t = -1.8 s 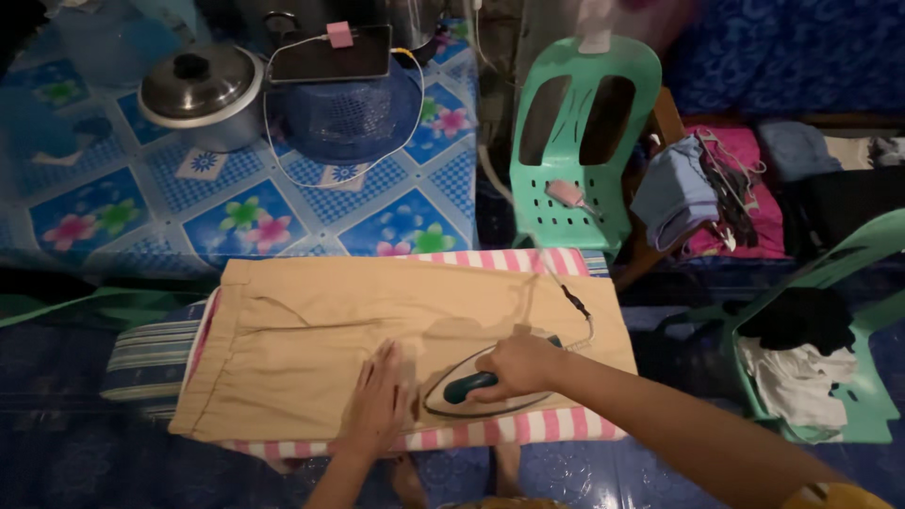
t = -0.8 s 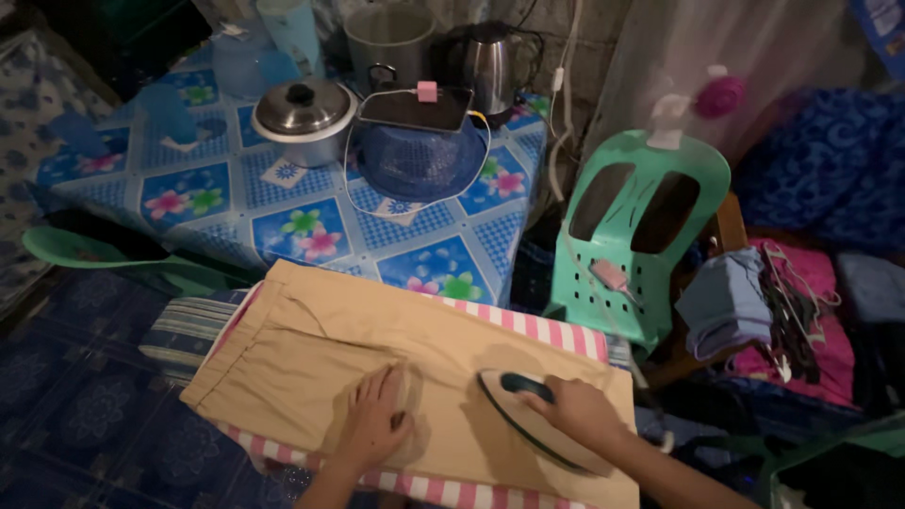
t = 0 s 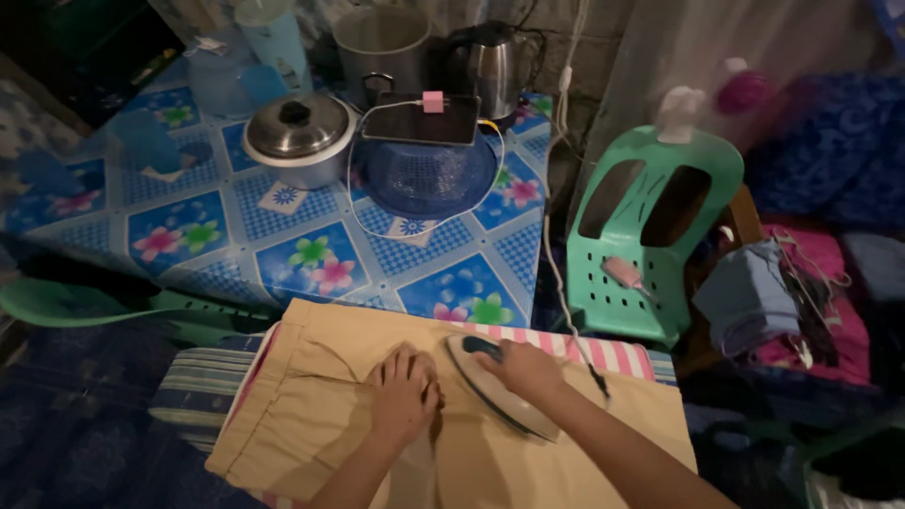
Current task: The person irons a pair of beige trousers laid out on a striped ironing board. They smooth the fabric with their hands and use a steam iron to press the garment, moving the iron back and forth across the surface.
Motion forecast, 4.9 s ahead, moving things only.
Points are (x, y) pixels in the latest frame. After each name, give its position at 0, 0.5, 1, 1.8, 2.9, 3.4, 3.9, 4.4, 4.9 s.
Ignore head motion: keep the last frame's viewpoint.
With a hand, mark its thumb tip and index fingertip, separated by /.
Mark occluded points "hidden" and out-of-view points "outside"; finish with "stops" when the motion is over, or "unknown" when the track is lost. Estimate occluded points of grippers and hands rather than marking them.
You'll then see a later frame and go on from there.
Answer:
white and teal steam iron: (502, 385) (602, 459) (524, 372) (486, 237) (478, 246) stops
beige trousers: (445, 421) (445, 421) (445, 421) (445, 421) (453, 421) (449, 423) (439, 418) (455, 408) (456, 406)
left hand: (434, 384)/(423, 352) (465, 376)/(455, 335) (464, 369)/(451, 329) (453, 363)/(447, 327) (271, 377)/(254, 395) (262, 383)/(242, 395) (286, 421)/(262, 400) (307, 502)/(309, 473) (276, 478)/(278, 455)
right hand: (478, 357)/(504, 358) (594, 441)/(624, 452) (512, 342)/(537, 360) (497, 257)/(502, 230) (654, 364)/(655, 353) (633, 437)/(640, 410) (622, 453)/(631, 419) outside outside/(715, 500)

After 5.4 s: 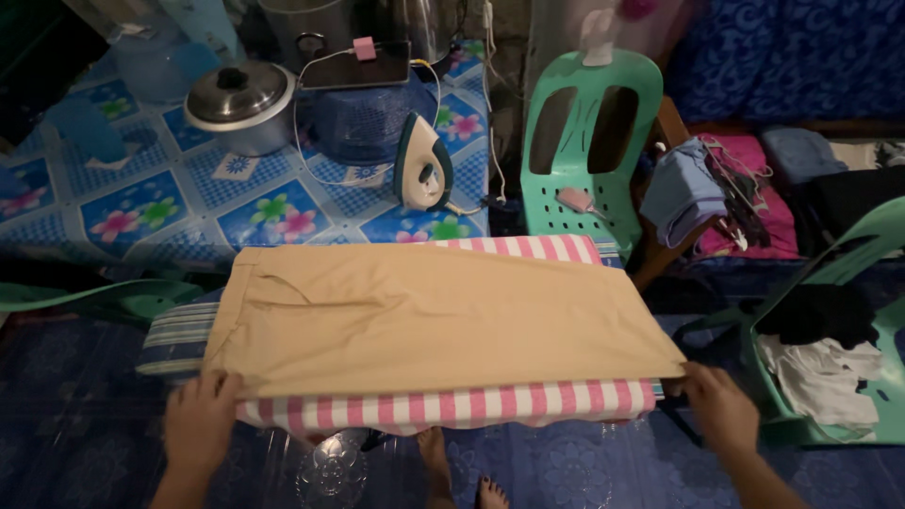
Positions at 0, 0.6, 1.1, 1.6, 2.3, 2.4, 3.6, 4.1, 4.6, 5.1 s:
beige trousers: (436, 320) (433, 331) (436, 338) (438, 343) (421, 343) (414, 345) (385, 342) stops
left hand: (230, 399)/(234, 382) (241, 399)/(244, 379) (224, 355)/(219, 343) (245, 307)/(241, 315) (211, 303)/(212, 309) (205, 306)/(203, 313) (355, 407)/(370, 366) (406, 334)/(402, 296) (436, 270)/(441, 261) (432, 276)/(437, 271)
right hand: (689, 381)/(687, 365) (675, 392)/(676, 380) (689, 381)/(700, 357) (522, 314)/(523, 293) (462, 295)/(473, 266) (453, 296)/(464, 267) (547, 304)/(556, 272) (615, 289)/(622, 274) (622, 295)/(623, 284) (621, 296)/(622, 282)

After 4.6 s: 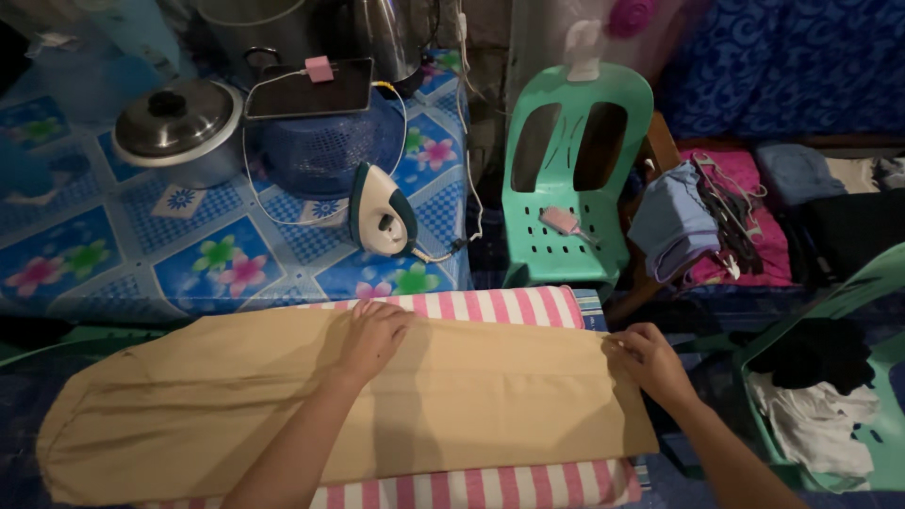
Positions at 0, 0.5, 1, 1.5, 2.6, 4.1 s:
white and teal steam iron: (383, 215) (383, 215) (383, 215) (383, 215) (383, 215) (393, 234)
left hand: (406, 329)/(412, 317) (401, 337)/(407, 332) (413, 315)/(417, 310) (417, 309)/(416, 307) (425, 351)/(416, 312) (277, 353)/(254, 315)
right hand: (611, 352)/(612, 338) (610, 351)/(611, 333) (621, 345)/(622, 343) (621, 331)/(622, 329) (452, 366)/(457, 327) (410, 233)/(418, 214)

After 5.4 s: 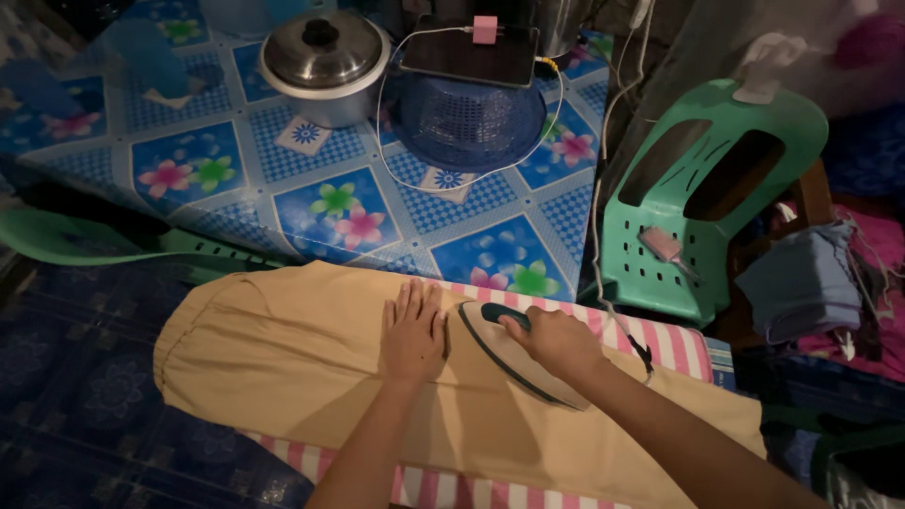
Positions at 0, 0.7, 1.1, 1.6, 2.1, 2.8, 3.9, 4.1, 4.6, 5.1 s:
white and teal steam iron: (523, 352) (571, 364) (539, 348) (545, 344) (612, 376) (646, 390) (687, 419) (684, 420) (615, 409) (538, 406)
left hand: (441, 314)/(433, 284) (446, 317)/(434, 283) (444, 315)/(433, 283) (445, 315)/(433, 282) (445, 318)/(433, 284) (452, 322)/(459, 279) (491, 387)/(513, 355) (508, 463)/(509, 414) (499, 460)/(476, 402) (413, 409)/(408, 377)
right hand: (506, 322)/(536, 332) (556, 331)/(586, 347) (525, 314)/(554, 336) (527, 311)/(557, 327) (605, 354)/(614, 339) (632, 352)/(657, 369) (679, 392)/(700, 404) (675, 399)/(692, 399) (600, 394)/(624, 391) (515, 394)/(545, 391)

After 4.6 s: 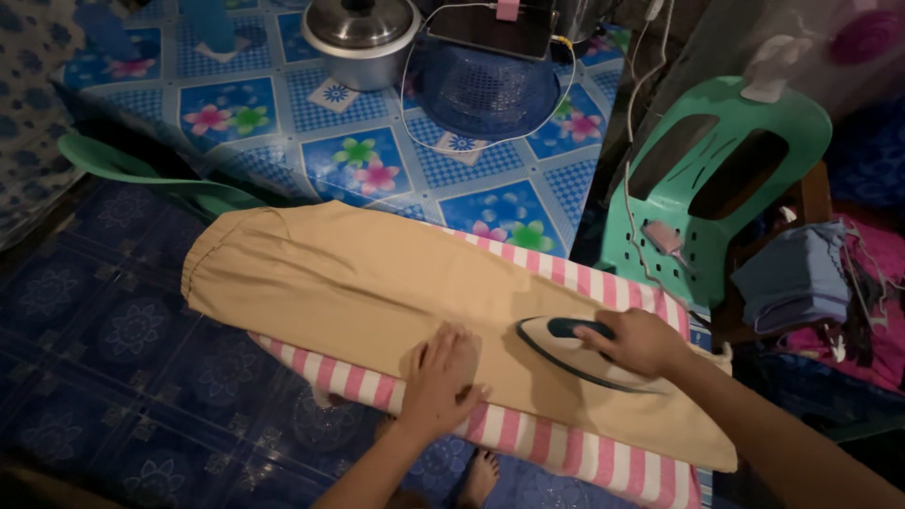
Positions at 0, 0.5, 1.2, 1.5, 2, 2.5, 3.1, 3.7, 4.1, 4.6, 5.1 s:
white and teal steam iron: (591, 352) (521, 339) (525, 351) (597, 386) (586, 386) (472, 377) (417, 371) (483, 400) (528, 406) (527, 413) (513, 411)
left hand: (480, 386)/(465, 333) (408, 335)/(407, 306) (404, 331)/(400, 303) (406, 334)/(402, 304) (335, 331)/(316, 319) (325, 333)/(319, 341) (328, 334)/(318, 342) (323, 335)/(314, 344) (315, 332)/(304, 329) (391, 345)/(371, 310) (389, 343)/(371, 309)
right hand: (579, 336)/(604, 341) (500, 325)/(529, 330) (504, 332)/(536, 343) (589, 363)/(615, 376) (573, 373)/(598, 380) (449, 369)/(484, 370) (387, 361)/(423, 355) (456, 387)/(490, 384) (509, 398)/(542, 394) (510, 403)/(541, 401) (498, 402)/(526, 398)

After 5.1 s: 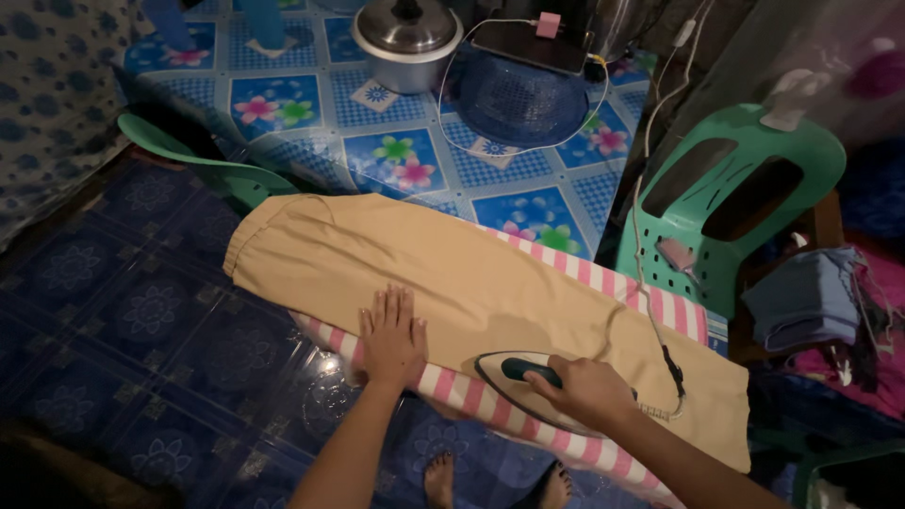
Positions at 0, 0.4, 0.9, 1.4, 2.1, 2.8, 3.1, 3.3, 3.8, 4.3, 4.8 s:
white and teal steam iron: (542, 389) (526, 384) (509, 376) (593, 399) (622, 401) (540, 343) (609, 372) (646, 390) (659, 391) (615, 369) (567, 310)
left hand: (421, 322)/(406, 289) (419, 321)/(404, 289) (417, 318)/(405, 286) (420, 320)/(403, 285) (426, 318)/(411, 281) (449, 312)/(436, 278) (452, 314)/(435, 277) (449, 316)/(432, 278) (450, 295)/(432, 265) (517, 293)/(523, 263) (511, 281)/(510, 249)
right hand: (529, 379)/(554, 379) (510, 375)/(540, 374) (487, 367)/(519, 367) (576, 386)/(604, 390) (609, 381)/(636, 390) (518, 320)/(548, 330) (598, 352)/(626, 361) (633, 371)/(661, 380) (649, 371)/(676, 381) (610, 344)/(635, 362) (562, 271)/(581, 297)

